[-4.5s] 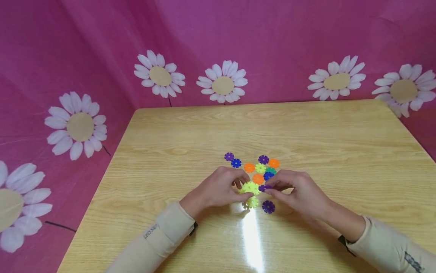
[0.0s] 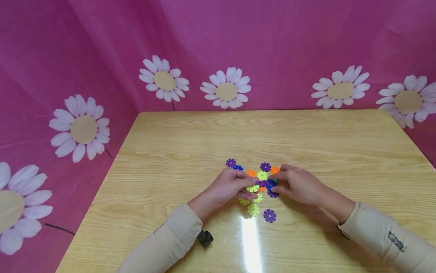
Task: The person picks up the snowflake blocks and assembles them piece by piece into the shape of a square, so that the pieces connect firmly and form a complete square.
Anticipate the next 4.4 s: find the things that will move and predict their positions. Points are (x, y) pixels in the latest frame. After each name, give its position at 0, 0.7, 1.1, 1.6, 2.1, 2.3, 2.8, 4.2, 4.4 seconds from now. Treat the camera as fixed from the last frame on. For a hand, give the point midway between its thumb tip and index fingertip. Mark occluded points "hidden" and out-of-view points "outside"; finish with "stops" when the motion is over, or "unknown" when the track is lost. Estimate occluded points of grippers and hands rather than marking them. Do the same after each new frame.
blue snowflake block: (271, 184) (273, 185) (272, 184) (270, 185) (273, 183) (274, 182) (274, 187) (272, 192) (273, 192)
left hand: (258, 180) (261, 182) (260, 180) (258, 178) (259, 178) (259, 179) (259, 182) (265, 186) (268, 186)

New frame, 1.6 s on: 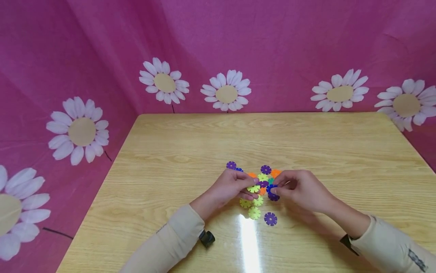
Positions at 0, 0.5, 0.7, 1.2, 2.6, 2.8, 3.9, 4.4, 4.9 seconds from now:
yellow-green snowflake block: (253, 188) (254, 189) (254, 189) (254, 192) (254, 197) (254, 195) (250, 196) stops
purple snowflake block: (263, 184) (264, 185) (264, 185) (264, 189) (264, 193) (264, 192) (260, 193) stops
left hand: (259, 180) (259, 181) (259, 181) (260, 185) (265, 189) stops

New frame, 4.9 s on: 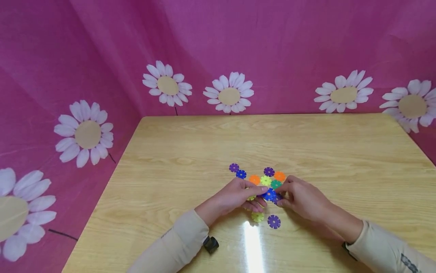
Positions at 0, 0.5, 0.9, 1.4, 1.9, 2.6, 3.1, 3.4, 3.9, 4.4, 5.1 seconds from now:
yellow-green snowflake block: (251, 198) (251, 198) (247, 197) (247, 196) (247, 196) hidden hidden hidden hidden (247, 203) (238, 209)
purple snowflake block: (260, 196) hidden hidden hidden hidden hidden hidden hidden hidden (258, 199) (248, 204)
blue snowflake block: (269, 195) (268, 194) (265, 192) (264, 192) (263, 192) (263, 191) (264, 192) (265, 192) (264, 194) (266, 197) (258, 203)
purple snowflake block: (277, 200) (274, 201) (276, 193) (275, 190) (274, 191) (273, 191) (274, 190) (274, 190) (273, 191) (276, 192) (267, 200)
left hand: (268, 192) (267, 192) (265, 190) (262, 190) (262, 190) (261, 190) (260, 191) (260, 192) (258, 193) (264, 197) (274, 198)

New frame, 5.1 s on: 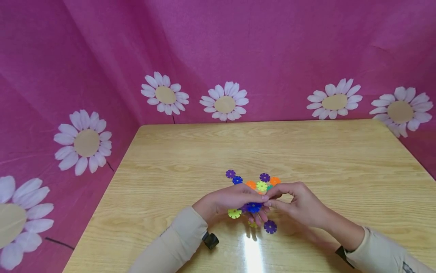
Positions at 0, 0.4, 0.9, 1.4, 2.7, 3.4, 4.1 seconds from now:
green snowflake block: (270, 188) (270, 188) (270, 188) (271, 190) (275, 199) (275, 204) (273, 209)
right hand: (266, 199) (270, 195) (276, 188) (272, 189) (275, 196) (276, 199) (274, 203)

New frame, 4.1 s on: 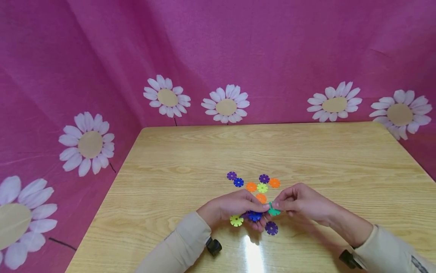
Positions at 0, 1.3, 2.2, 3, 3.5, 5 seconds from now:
yellow-green snowflake block: (236, 220) (244, 236) (243, 227) (243, 226) (243, 227) (251, 230)
purple snowflake block: (245, 216) (249, 227) (246, 217) (246, 217) (246, 218) (252, 220)
purple snowflake block: hidden (261, 211) (256, 201) stops
green snowflake block: (274, 209) (269, 204) (262, 197) (260, 197) (260, 197) (260, 193)
purple snowflake block: (271, 228) (271, 228) (271, 227) (273, 207) (270, 198) (268, 193)
left hand: (270, 211) (272, 206) (267, 198) (264, 197) (264, 196) (259, 191)
right hand: (275, 204) (270, 193) (270, 224) (276, 205) (274, 199) (274, 194)

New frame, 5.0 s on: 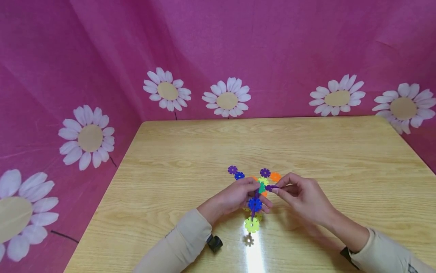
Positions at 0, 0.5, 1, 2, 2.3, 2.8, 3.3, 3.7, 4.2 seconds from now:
yellow-green snowflake block: (252, 224) (252, 223) (253, 224) (247, 224) (246, 222) (243, 222) (245, 222) stops
blue snowflake block: (255, 204) (254, 203) (257, 204) (251, 203) (248, 202) stops
purple snowflake block: (257, 195) (257, 194) (257, 195) (251, 194) (249, 193) stops
green snowflake block: (262, 187) (262, 187) (261, 189) (255, 189) (253, 188) stops
purple snowflake block: (270, 188) (269, 187) (267, 186) (262, 186) (260, 186) stops
left hand: (260, 185) (261, 184) (267, 184) (269, 184) (266, 185) (263, 185) stops
right hand: (275, 188) (274, 189) (273, 186) (268, 180) (280, 175) (275, 176) (278, 176) (278, 178) (274, 182)

